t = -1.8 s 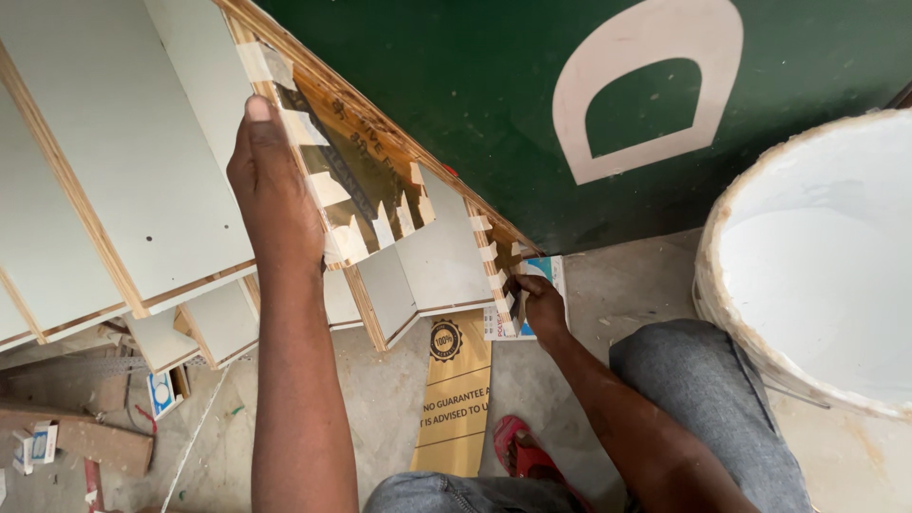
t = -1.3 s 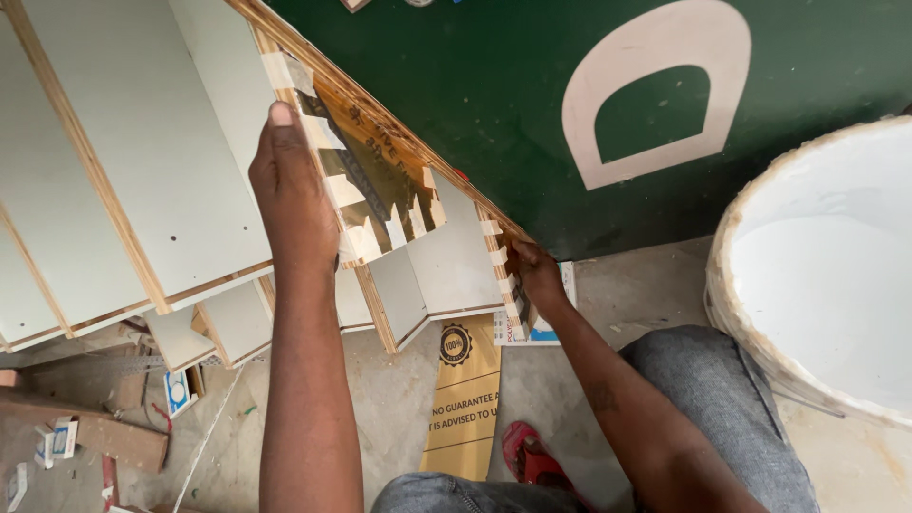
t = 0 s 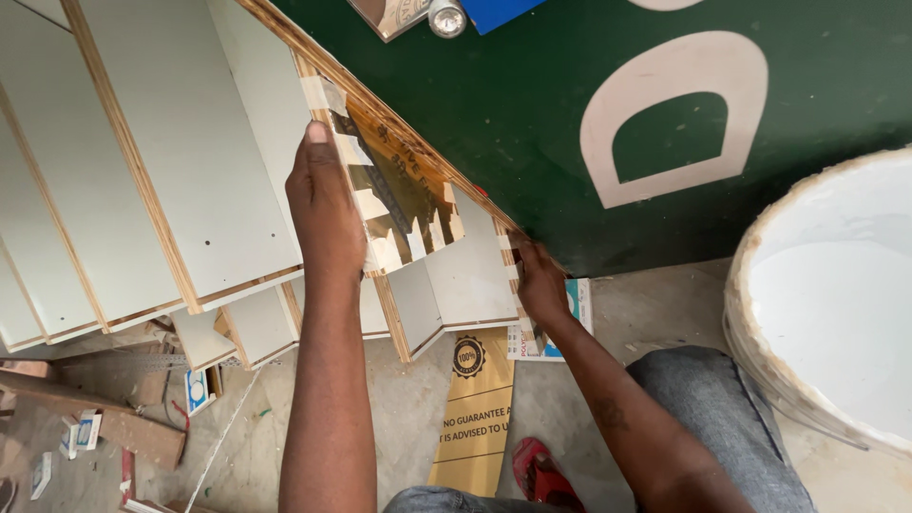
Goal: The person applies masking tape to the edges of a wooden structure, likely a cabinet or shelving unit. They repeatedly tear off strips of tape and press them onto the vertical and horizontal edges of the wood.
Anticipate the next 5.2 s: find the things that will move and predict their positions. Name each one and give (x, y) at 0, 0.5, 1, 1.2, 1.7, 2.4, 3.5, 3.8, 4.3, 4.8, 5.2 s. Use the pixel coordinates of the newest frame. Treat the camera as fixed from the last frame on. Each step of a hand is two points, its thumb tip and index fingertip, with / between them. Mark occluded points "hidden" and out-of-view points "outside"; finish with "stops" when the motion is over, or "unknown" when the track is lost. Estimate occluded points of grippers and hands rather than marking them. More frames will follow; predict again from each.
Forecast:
roll of masking tape: hidden hidden hidden hidden (319, 179) (472, 302) (479, 281) (485, 285) (490, 282) (489, 288) (478, 293)
left hand: (316, 130)/(347, 121) (318, 129)/(344, 116) (319, 125)/(346, 114) (315, 126)/(344, 112) (270, 164)/(290, 128) (489, 324)/(456, 276) (510, 292)/(502, 261) (509, 290)/(509, 261) (503, 277)/(504, 266) (494, 272)/(499, 264) (492, 292)/(493, 279)
right hand: (524, 264)/(513, 234) (522, 265)/(511, 231) (525, 266)/(515, 229) (529, 266)/(514, 229) (530, 274)/(520, 246) (492, 295)/(488, 273) (517, 272)/(523, 269) (525, 269)/(529, 270) (527, 267)/(531, 268) (515, 280)/(521, 280) (520, 271)/(525, 275)

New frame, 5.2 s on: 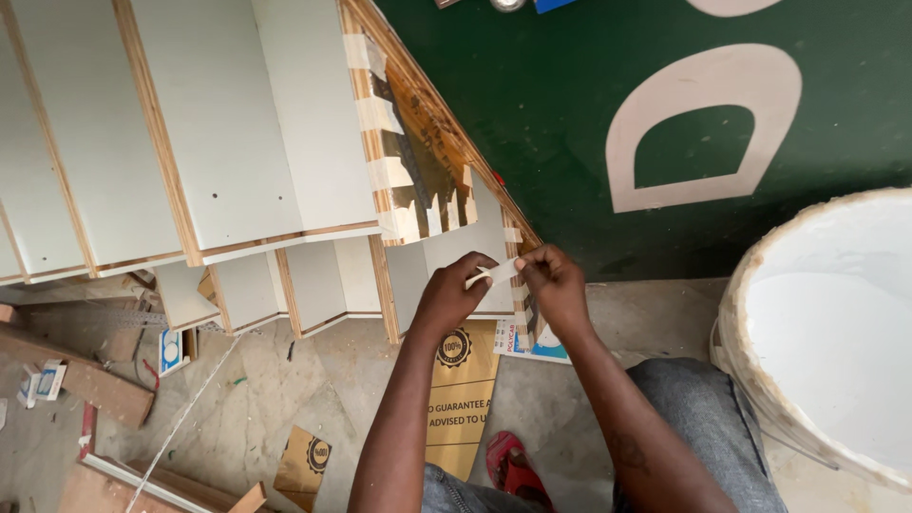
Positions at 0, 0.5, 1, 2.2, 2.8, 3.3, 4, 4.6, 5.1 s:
roll of masking tape: (476, 279) (480, 282) (474, 285) (456, 282) (473, 235) (476, 224) (474, 221) hidden hidden
short strip of masking tape: (503, 271) (499, 267) (489, 271) (505, 245) (508, 232) stops
left hand: (491, 279)/(492, 267) (479, 272)/(484, 269) (475, 259)/(479, 255) (437, 260)/(440, 245) (502, 228)/(489, 237) (504, 220)/(487, 222) (501, 219)/(485, 224) stops
right hand: (520, 263)/(524, 267) (517, 263)/(521, 268) (497, 278)/(502, 276) (528, 245)/(527, 253) (524, 231)/(521, 240) (519, 229)/(522, 239) (517, 228)/(519, 239) (514, 233)/(523, 245) (520, 247)/(516, 233)

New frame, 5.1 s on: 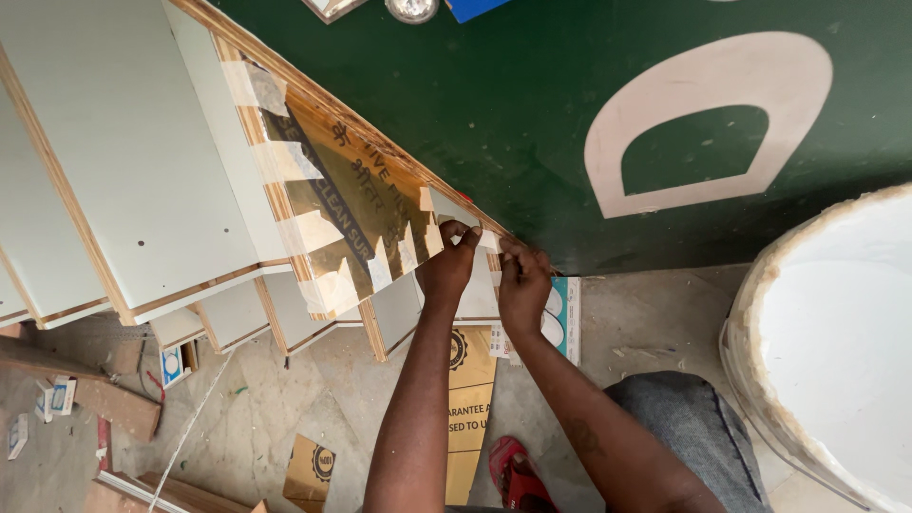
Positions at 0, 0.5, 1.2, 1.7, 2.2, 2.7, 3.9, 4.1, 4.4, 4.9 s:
roll of masking tape: hidden hidden (477, 270) (476, 266) (475, 262) (479, 269) (422, 384) (427, 383) (427, 360) (472, 302)
left hand: (480, 230)/(468, 238) (475, 230)/(468, 237) (478, 230)/(479, 235) (487, 239)/(488, 235) (487, 239)/(484, 241) (482, 249)/(486, 239) (416, 364)/(424, 347) (423, 361)/(431, 344) (443, 346)/(443, 326) (497, 306)/(482, 281)
right hand: (510, 259)/(505, 243) (502, 259)/(501, 244) (501, 258)/(500, 243) (503, 262)/(501, 244) (510, 275)/(501, 240) (515, 279)/(504, 243) (521, 278)/(514, 246) (519, 278)/(513, 255) (519, 282)/(512, 273) (533, 293)/(519, 265)

